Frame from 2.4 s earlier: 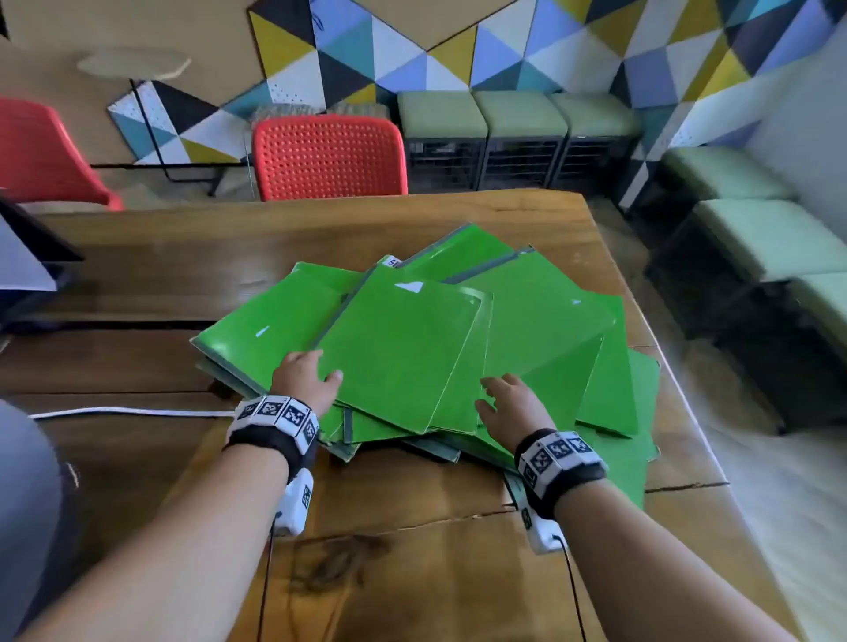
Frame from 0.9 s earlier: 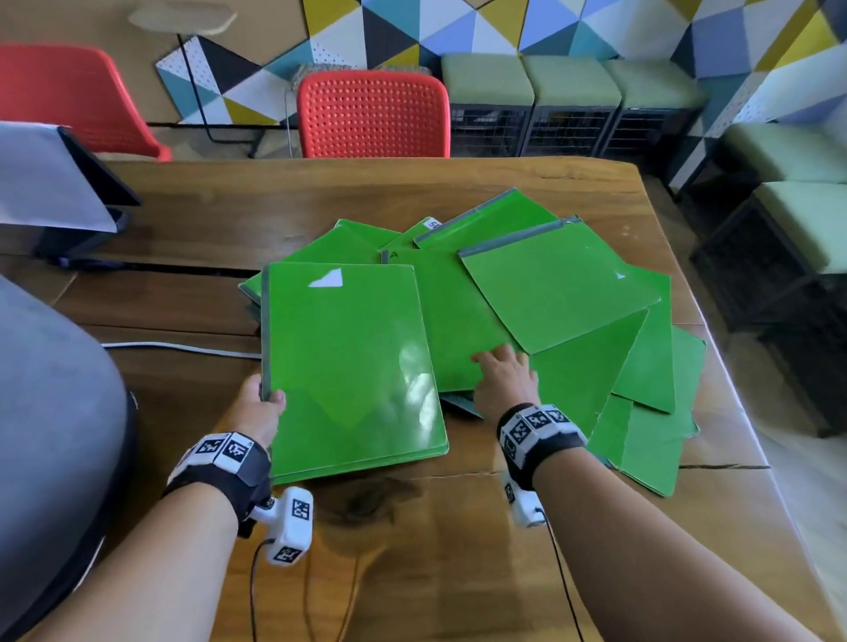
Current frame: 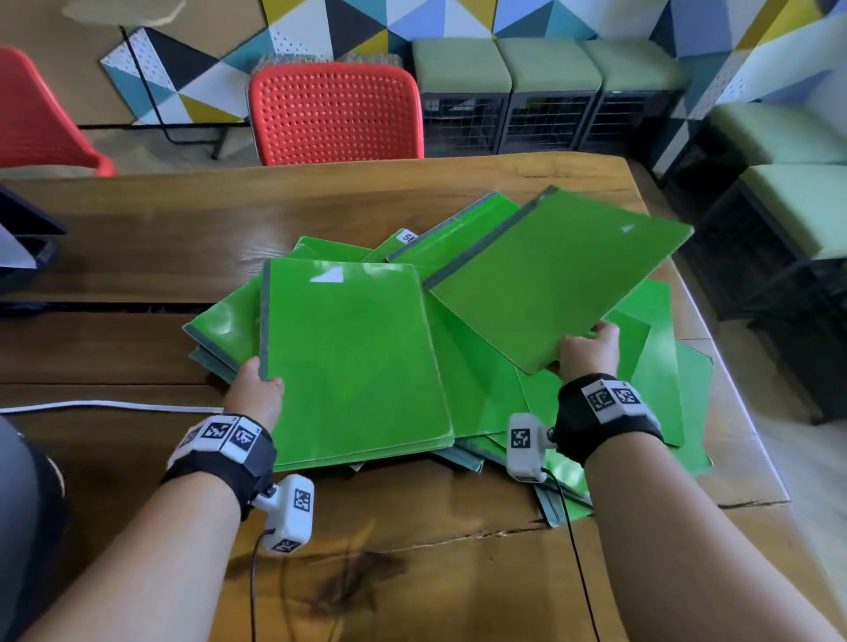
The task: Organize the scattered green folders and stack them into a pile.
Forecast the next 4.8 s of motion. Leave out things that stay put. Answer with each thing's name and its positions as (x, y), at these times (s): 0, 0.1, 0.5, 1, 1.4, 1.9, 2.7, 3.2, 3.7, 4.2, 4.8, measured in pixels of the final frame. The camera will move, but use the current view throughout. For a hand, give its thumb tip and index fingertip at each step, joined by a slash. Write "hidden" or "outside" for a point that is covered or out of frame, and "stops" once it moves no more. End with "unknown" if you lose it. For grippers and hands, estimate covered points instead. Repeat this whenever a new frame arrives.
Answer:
green folder with white triangular patch: (352, 360) (338, 363) (378, 509) hidden hidden hidden hidden hidden hidden hidden hidden
green folder with small white mark: (556, 275) (553, 264) (395, 389) (361, 506) (316, 500) (286, 457) hidden hidden hidden hidden hidden
green folder marked A: (472, 364) (472, 364) (472, 364) (472, 364) (426, 382) (427, 327) (487, 384) (467, 374) (385, 365) (418, 386) (401, 394)
green folder with white dash: (232, 324) (232, 324) (232, 324) (232, 324) (232, 324) (232, 324) (232, 324) (274, 388) (240, 402) hidden hidden
plain green folder with grey spine: (629, 342) (629, 342) (629, 342) (629, 342) (629, 342) (629, 342) (629, 342) (629, 342) (629, 342) (629, 342) (575, 318)
left hand: (274, 379)/(256, 358) (257, 383)/(240, 363) (299, 388)/(290, 395) (295, 502)/(242, 476) (244, 504)/(190, 488) (233, 441)/(210, 447) (324, 404)/(269, 394) (253, 428)/(225, 393) (263, 456)/(253, 397) (349, 428)/(302, 405) (330, 409)/(282, 382)
right hand: (567, 354)/(589, 325) (578, 352)/(602, 318) (499, 425)/(497, 386) (481, 453)/(475, 427) (494, 408)/(506, 399) (553, 364)/(557, 322) (551, 415)/(577, 398) (536, 413)/(557, 382) (470, 409)/(490, 369) (558, 404)/(581, 382) (671, 389)/(673, 345)

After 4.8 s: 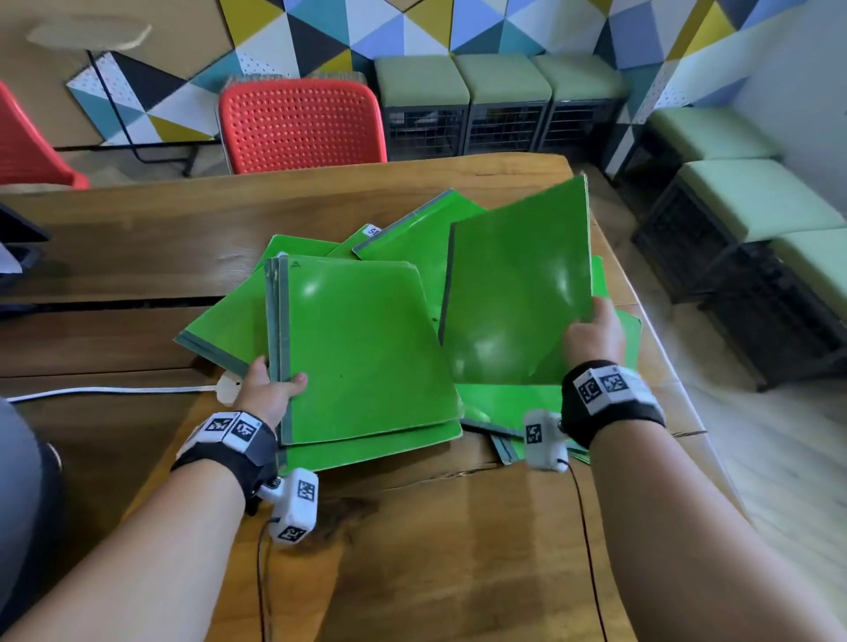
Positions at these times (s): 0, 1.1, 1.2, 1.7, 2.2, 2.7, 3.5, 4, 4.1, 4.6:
plain green folder with grey spine: (516, 287) (368, 356) (372, 357) (409, 367) (377, 374) hidden hidden hidden hidden hidden
green folder with tiny white speck: hidden (552, 321) (545, 331) (539, 343) (579, 302) (379, 376) (375, 398) (353, 396) (365, 410) (402, 460)
plain green folder: hidden hidden hidden hidden (550, 418) (550, 418) (513, 403) (503, 460) (495, 477) hidden
left hand: (306, 375)/(262, 357) (309, 374)/(282, 367) (312, 376)/(282, 366) (350, 384)/(308, 371) (313, 389)/(273, 376) (328, 385)/(274, 381) (319, 403)/(276, 394) (294, 427)/(254, 433) (300, 439)/(261, 439) (335, 508)/(289, 468)
right hand: (589, 334)/(591, 300) (478, 374)/(519, 346) (473, 375)/(508, 360) (564, 396)/(602, 386) (665, 334)/(667, 300) (471, 380)/(473, 363) (497, 361)/(517, 321) (534, 410)/(535, 389) (523, 423)/(524, 403) (483, 494)/(487, 482)

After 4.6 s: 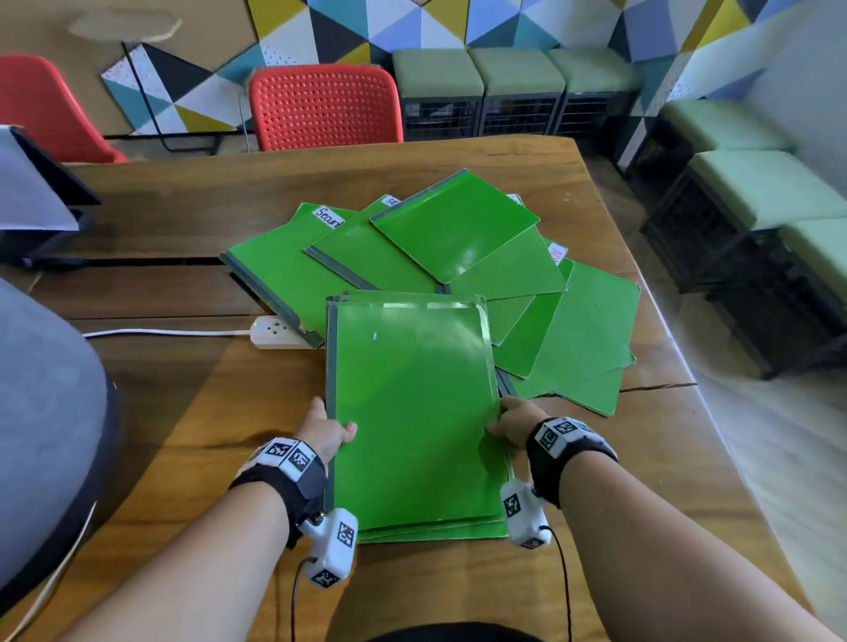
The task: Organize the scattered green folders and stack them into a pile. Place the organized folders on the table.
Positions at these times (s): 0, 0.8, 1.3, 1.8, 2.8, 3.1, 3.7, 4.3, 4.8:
green folder with tiny white speck: (413, 413) (376, 343) (336, 479) (307, 489) (305, 496) stops
glossy green folder: (455, 225) (455, 225) (455, 225) (455, 225) (455, 225) (457, 225) (472, 289) (473, 294) (431, 274)
green folder with black SECURITY label: (371, 254) (371, 254) (371, 254) (371, 254) (371, 254) (373, 261) (360, 286) (364, 293) (329, 306)
left hand: (356, 430)/(314, 398) (310, 372)/(300, 345) (260, 468)/(225, 448) (236, 479)/(207, 476) (387, 299)/(374, 270) (400, 314)/(396, 287) (392, 362)/(390, 344) (345, 321)/(295, 297) (289, 296)/(274, 263)
right hand: (487, 425)/(491, 418) (470, 358)/(474, 302) (416, 450)/(420, 436) (391, 440)/(396, 444) (448, 309)/(452, 270) (430, 303)/(437, 262) (472, 349)/(482, 341) (488, 338)/(534, 323) (491, 296)/(502, 271)

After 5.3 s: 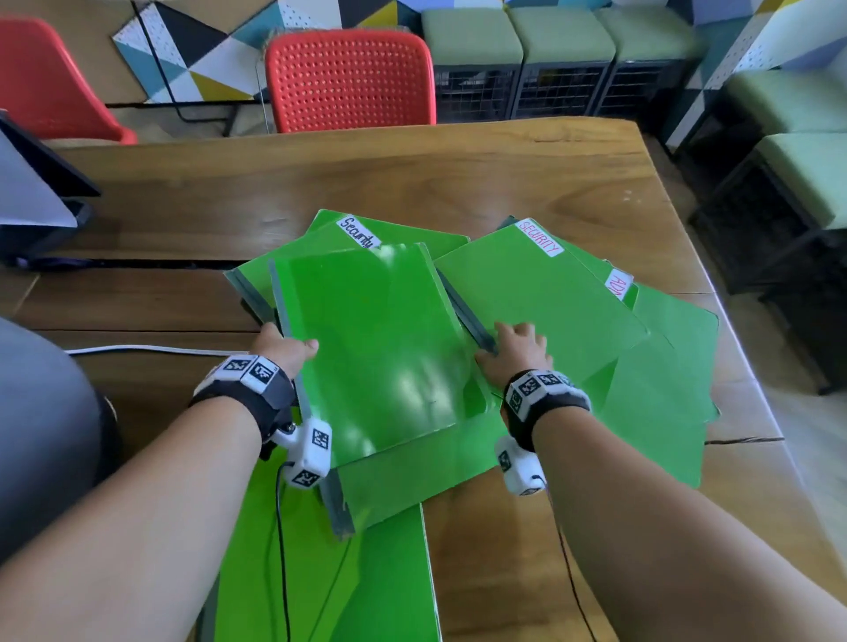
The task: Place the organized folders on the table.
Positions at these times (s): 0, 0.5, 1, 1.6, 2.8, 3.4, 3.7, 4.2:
glossy green folder: (377, 347) (379, 343) (341, 349) (350, 355) hidden hidden hidden hidden
green folder with black SECURITY label: (410, 470) (422, 451) (390, 451) (403, 462) (426, 453) (392, 447) (384, 470) (457, 492)
green folder with red SECURITY label: (543, 302) (536, 300) (528, 331) (410, 366) (425, 316) (342, 348) (352, 411) (490, 394)
green folder with cursive Security label: (304, 248) (304, 248) (304, 248) (304, 248) (303, 289) (258, 295) hidden hidden
green folder with red ADMIN label: (602, 291) (602, 291) (602, 291) (602, 291) (602, 291) (602, 291) (602, 291) (567, 326)
left hand: (313, 344)/(272, 331) (315, 340)/(268, 305) (261, 351)/(218, 337) (300, 354)/(257, 336) (312, 333)/(262, 330) (254, 331)/(257, 314) (300, 338)/(253, 328) (385, 367)/(344, 343)
right hand: (476, 358)/(493, 334) (503, 362)/(502, 341) (487, 394)/(498, 350) (432, 354)/(419, 340) (506, 356)/(528, 340) (459, 343)/(463, 333) (465, 355)/(472, 334) (571, 394)/(629, 379)

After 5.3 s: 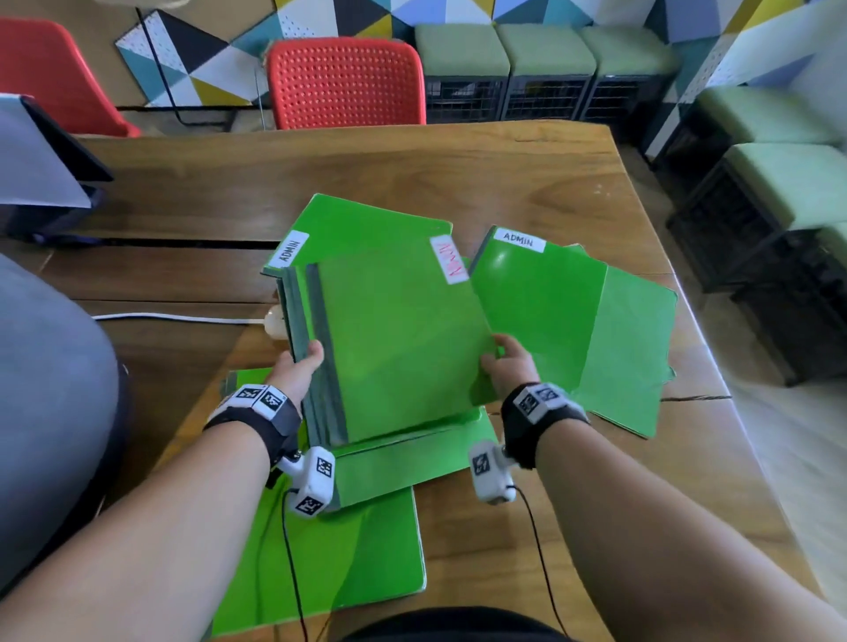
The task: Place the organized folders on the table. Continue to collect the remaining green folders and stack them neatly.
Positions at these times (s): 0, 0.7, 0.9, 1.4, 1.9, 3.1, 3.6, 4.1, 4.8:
green folder with red ADMIN label: (401, 338) (307, 294) (303, 353) (318, 373) (320, 476) (330, 474) stops
green folder with black ADMIN label: (357, 232) (357, 232) (357, 232) (357, 232) (357, 232) (357, 232) (372, 240) (339, 259) (296, 253)
glossy green folder with ADMIN label: (543, 304) (543, 304) (543, 304) (543, 304) (543, 304) (524, 300) (516, 298) (477, 304) (478, 272)
left hand: (324, 341)/(290, 353) (247, 330)/(214, 316) (231, 370)/(190, 321) (227, 398)/(196, 379) (234, 490)/(202, 483) (392, 287)/(379, 281) (391, 298)/(375, 278) (346, 305)/(272, 279) (245, 276)/(248, 242)
right hand: (481, 361)/(486, 341) (418, 328)/(424, 274) (412, 352)/(413, 299) (415, 378)/(413, 355) (395, 455)/(399, 438) (524, 335)/(572, 318) (534, 336)/(587, 313) (547, 326)/(567, 324) (537, 290)/(552, 273)

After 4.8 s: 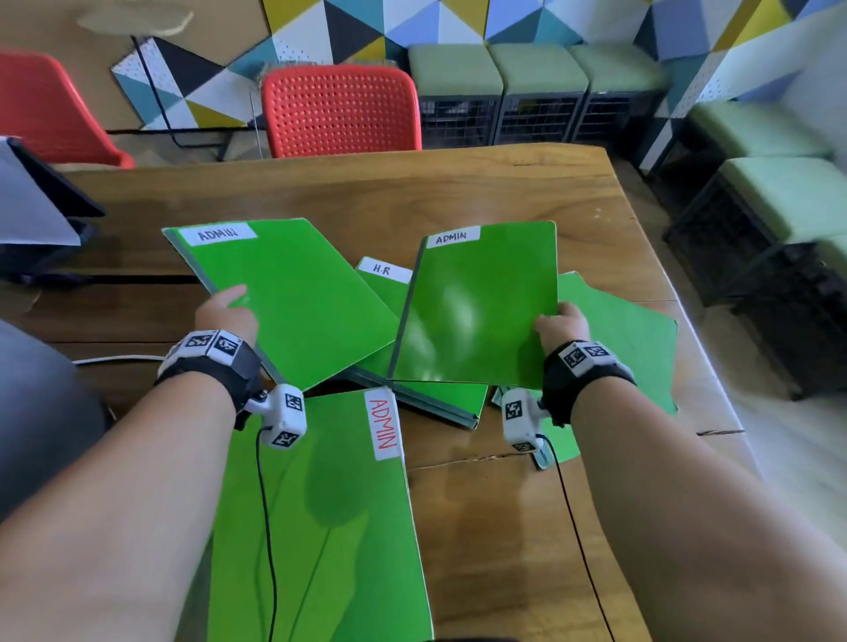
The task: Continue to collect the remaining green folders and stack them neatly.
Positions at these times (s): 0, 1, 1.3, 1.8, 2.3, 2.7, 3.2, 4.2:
glossy green folder with ADMIN label: (479, 307) (249, 389) (220, 333) hidden hidden hidden hidden hidden
green folder with H-R label: (397, 331) (409, 319) (393, 270) (369, 354) (468, 336) (520, 357) (482, 332) (481, 308)
pale green folders with ADMIN label: (622, 344) (622, 344) (622, 344) (622, 344) (601, 354) (612, 359) (570, 329) hidden
left hand: (238, 321)/(241, 284) (191, 413)/(167, 366) (194, 386)/(170, 339) (350, 353)/(315, 368) (416, 349)/(371, 308) (473, 351)/(437, 333) (434, 349)/(395, 306) (406, 330)/(392, 304)
right hand: (541, 326)/(556, 306) (457, 391)/(451, 374) (458, 329)/(458, 318) (374, 414)/(395, 424) (629, 396)/(639, 378) (631, 362)/(653, 377) (556, 367)/(582, 365) (564, 348)/(572, 316)

